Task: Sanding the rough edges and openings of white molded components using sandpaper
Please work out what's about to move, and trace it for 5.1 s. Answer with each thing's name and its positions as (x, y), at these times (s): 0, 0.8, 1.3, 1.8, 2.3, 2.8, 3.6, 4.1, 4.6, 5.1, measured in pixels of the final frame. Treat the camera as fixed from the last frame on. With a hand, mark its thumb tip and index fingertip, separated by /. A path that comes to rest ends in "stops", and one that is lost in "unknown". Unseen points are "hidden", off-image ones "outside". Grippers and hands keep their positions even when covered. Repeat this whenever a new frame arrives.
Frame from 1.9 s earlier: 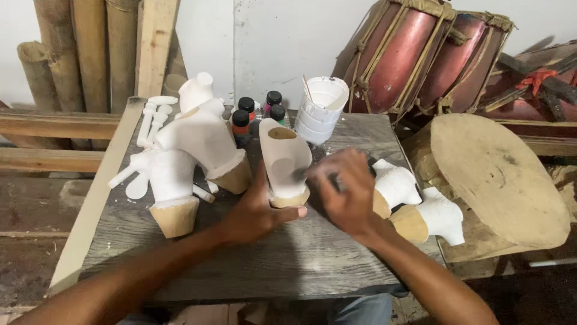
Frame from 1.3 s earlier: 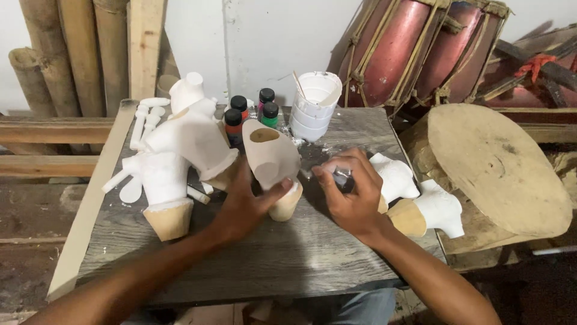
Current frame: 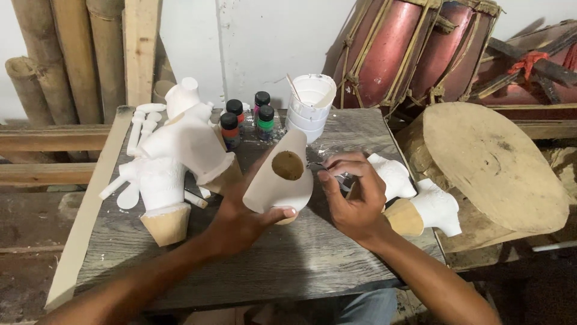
white puppet torso with wooden base: (281, 180) (287, 177) (283, 162) (279, 160) (260, 166) (267, 164) (270, 165) (273, 161) (283, 171) (287, 169)
folded gray sandpaper: (341, 177) (328, 153) (330, 153) (334, 163) (315, 201) (324, 197) (328, 192) (325, 188) hidden hidden
left hand: (297, 211)/(276, 145) (294, 204)/(281, 149) (269, 172)/(256, 153) (291, 195)/(252, 141) (285, 193)/(237, 140) (283, 188)/(246, 140) (282, 192)/(250, 140) (282, 194)/(254, 137) (287, 201)/(265, 144) (290, 206)/(273, 146)
right hand: (322, 168)/(331, 174) (328, 149)/(334, 156) (336, 150)/(344, 156) (345, 163)/(349, 170) (315, 204)/(324, 206) (307, 195)/(316, 199) (309, 190)/(318, 195) (310, 186)/(321, 189) (294, 205)/(301, 204) (301, 203)/(311, 206)

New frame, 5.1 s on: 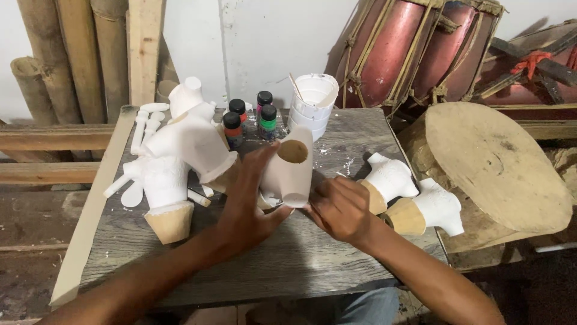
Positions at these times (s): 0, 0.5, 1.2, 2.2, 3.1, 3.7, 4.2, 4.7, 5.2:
left hand: (292, 204)/(276, 145) (291, 205)/(273, 144) (296, 214)/(273, 144) (293, 210)/(271, 141) (293, 212)/(272, 143) stops
right hand: (303, 201)/(312, 205) (299, 202)/(308, 197) (298, 200)/(313, 204) (291, 196)/(306, 203) (293, 197)/(306, 199) (294, 198)/(313, 202) (293, 205)/(307, 215) (283, 205)/(302, 213) (289, 207)/(308, 215)

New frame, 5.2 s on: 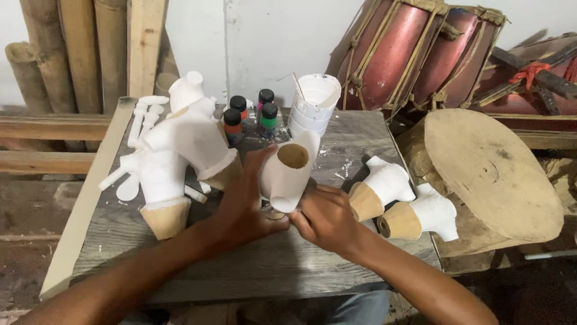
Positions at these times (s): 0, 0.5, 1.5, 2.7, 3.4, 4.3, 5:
folded gray sandpaper: (278, 212) (279, 210) (279, 210) (321, 185) (325, 179) (329, 183) (337, 181)
left hand: (288, 218)/(275, 145) (289, 213)/(270, 141) (291, 220)/(273, 144) (287, 205)/(296, 184) (282, 191)/(299, 176) (289, 198)/(298, 183) (289, 197)/(294, 175)
right hand: (286, 210)/(305, 218) (294, 206)/(311, 213) (292, 205)/(308, 214) (324, 181)/(325, 188) (329, 177)/(325, 182) (327, 174)/(328, 185) (339, 183)/(338, 188)

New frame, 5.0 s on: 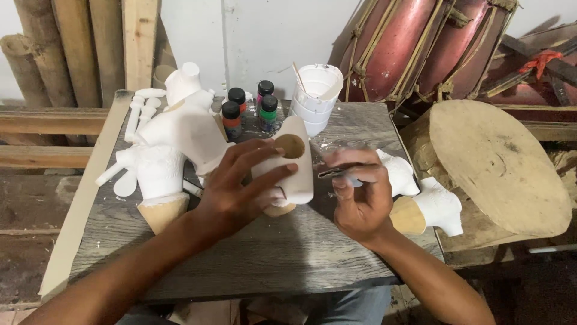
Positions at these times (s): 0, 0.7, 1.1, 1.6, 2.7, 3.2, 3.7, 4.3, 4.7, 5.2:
white puppet torso with wooden base: (287, 167) (290, 167) (289, 167) (288, 164) (277, 166) (278, 163) (279, 167) (278, 164) (276, 168) (272, 163)
folded gray sandpaper: (340, 175) (297, 201) (293, 199) (297, 202) (289, 205) (290, 204) (289, 206) (286, 202) (289, 207) (289, 202)
left hand: (289, 192)/(295, 168) (272, 185)/(292, 165) (292, 195)/(295, 162) (290, 198)/(294, 164) (279, 198)/(283, 171) (285, 204)/(286, 168) (287, 202)/(296, 171) (264, 185)/(297, 166) (274, 193)/(295, 174) (280, 191)/(291, 162)
right hand: (342, 178)/(341, 183) (304, 195)/(318, 204) (296, 198)/(314, 204) (295, 195)/(314, 205) (289, 210)/(302, 210) (286, 205)/(297, 203) (289, 203)/(303, 205) (296, 193)/(314, 203) (293, 204)/(311, 209) (288, 201)/(307, 204)

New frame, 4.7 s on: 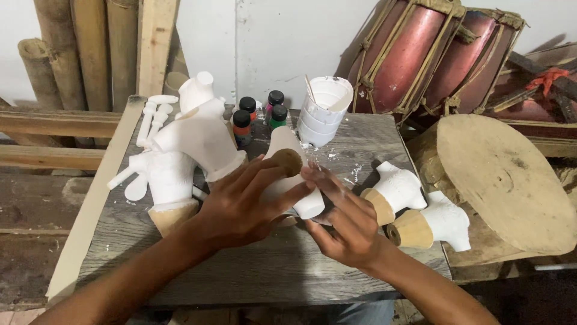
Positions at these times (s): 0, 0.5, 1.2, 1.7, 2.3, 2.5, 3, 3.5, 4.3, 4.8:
left hand: (288, 203)/(309, 185) (292, 201)/(306, 174) (286, 204)/(308, 183) (285, 194)/(300, 177) (292, 200)/(298, 176) (297, 207)/(301, 177) (287, 204)/(295, 177) (293, 202)/(307, 171) (289, 204)/(300, 178) (290, 202)/(299, 177)

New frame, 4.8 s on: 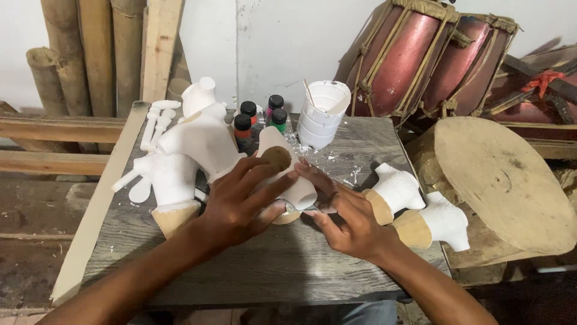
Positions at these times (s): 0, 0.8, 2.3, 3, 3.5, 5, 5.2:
white puppet torso with wooden base: (283, 174) (280, 172) (312, 214) (312, 204) (305, 175) (289, 195) (284, 196)
folded gray sandpaper: (303, 209) (351, 187) (348, 174) (358, 168) (350, 167) (341, 192) (348, 194)
left hand: (289, 201)/(297, 176) (289, 192)/(296, 164) (300, 231)/(306, 187) (294, 218)/(300, 182) (304, 214)/(277, 162) (303, 196)/(296, 176) (286, 179)/(290, 178)
right hand: (304, 207)/(317, 213) (349, 187)/(366, 191) (328, 171)/(336, 170) (346, 167)/(342, 159) (335, 167)/(344, 155) (328, 187)/(334, 187) (340, 185)/(346, 188)

